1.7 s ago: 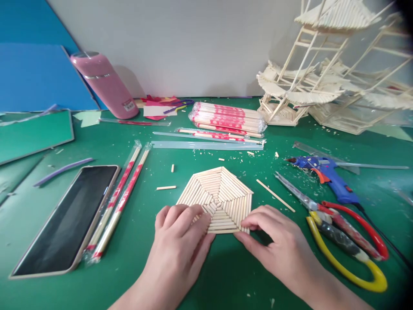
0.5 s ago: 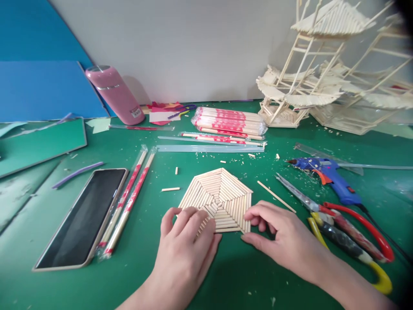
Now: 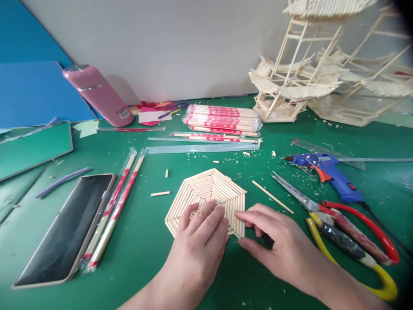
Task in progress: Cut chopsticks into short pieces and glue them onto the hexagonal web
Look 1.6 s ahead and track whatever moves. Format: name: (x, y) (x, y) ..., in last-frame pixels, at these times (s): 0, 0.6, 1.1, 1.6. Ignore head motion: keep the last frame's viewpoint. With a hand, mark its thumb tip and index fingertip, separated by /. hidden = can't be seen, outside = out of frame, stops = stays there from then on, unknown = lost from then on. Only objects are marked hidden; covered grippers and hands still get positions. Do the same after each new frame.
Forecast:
short chopstick piece: hidden hidden (223, 229) (164, 211)
left hand: (221, 235)/(233, 226) (218, 234)/(233, 227) (213, 232)/(223, 230) (168, 213)/(172, 216)

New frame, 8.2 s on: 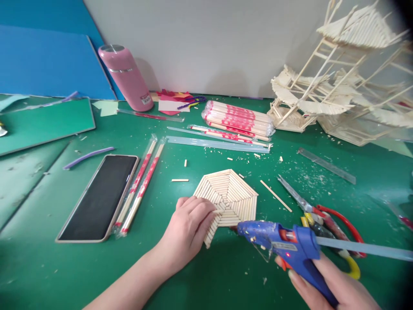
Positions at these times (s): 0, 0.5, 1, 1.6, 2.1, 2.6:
blue hot glue gun: hidden hidden hidden (272, 215) (280, 214) (284, 217)

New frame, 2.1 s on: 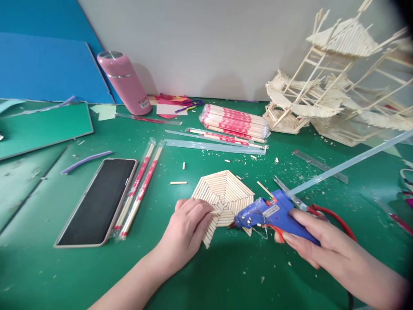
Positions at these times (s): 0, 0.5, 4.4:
right hand: (288, 233)/(277, 218) (293, 241)/(279, 221) unknown

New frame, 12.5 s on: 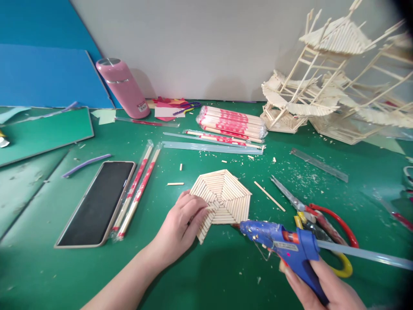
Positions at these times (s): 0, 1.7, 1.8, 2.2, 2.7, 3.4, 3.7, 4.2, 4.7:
short chopstick piece: (211, 208) (207, 203) (211, 211) (228, 247) (227, 231) (218, 227) (219, 226) (225, 225) (227, 224)
left hand: (204, 212)/(210, 215) (198, 213)/(207, 208) (202, 219)/(211, 212) (219, 255)/(236, 230) (195, 214)/(209, 205) (204, 212)/(216, 205) (208, 219)/(216, 206) (216, 224)/(219, 207) (216, 222)/(219, 212)

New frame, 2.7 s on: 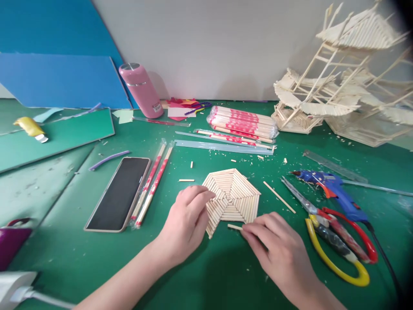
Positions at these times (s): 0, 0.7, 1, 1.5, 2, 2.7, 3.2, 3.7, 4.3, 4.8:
short chopstick piece: (236, 227) (227, 223) (227, 222) (233, 221) (235, 221) (241, 220) hidden hidden (241, 220) (241, 220)
left hand: (205, 208)/(219, 201) (213, 207)/(225, 202) (217, 214)/(225, 202) (225, 220)/(228, 204) (224, 217)/(228, 209) (239, 217)/(239, 211) (235, 217)/(238, 214) (235, 222)/(241, 213) (234, 223)/(240, 216) (235, 220)/(239, 218)
right hand: (249, 232)/(242, 234) (238, 224)/(235, 231) (238, 225)/(234, 229) (248, 226)/(253, 227) (252, 225)/(252, 223) (253, 224)/(252, 221) (253, 222)/(252, 221) (256, 223)/(251, 217) (254, 225)/(245, 222) (251, 222)/(247, 219)

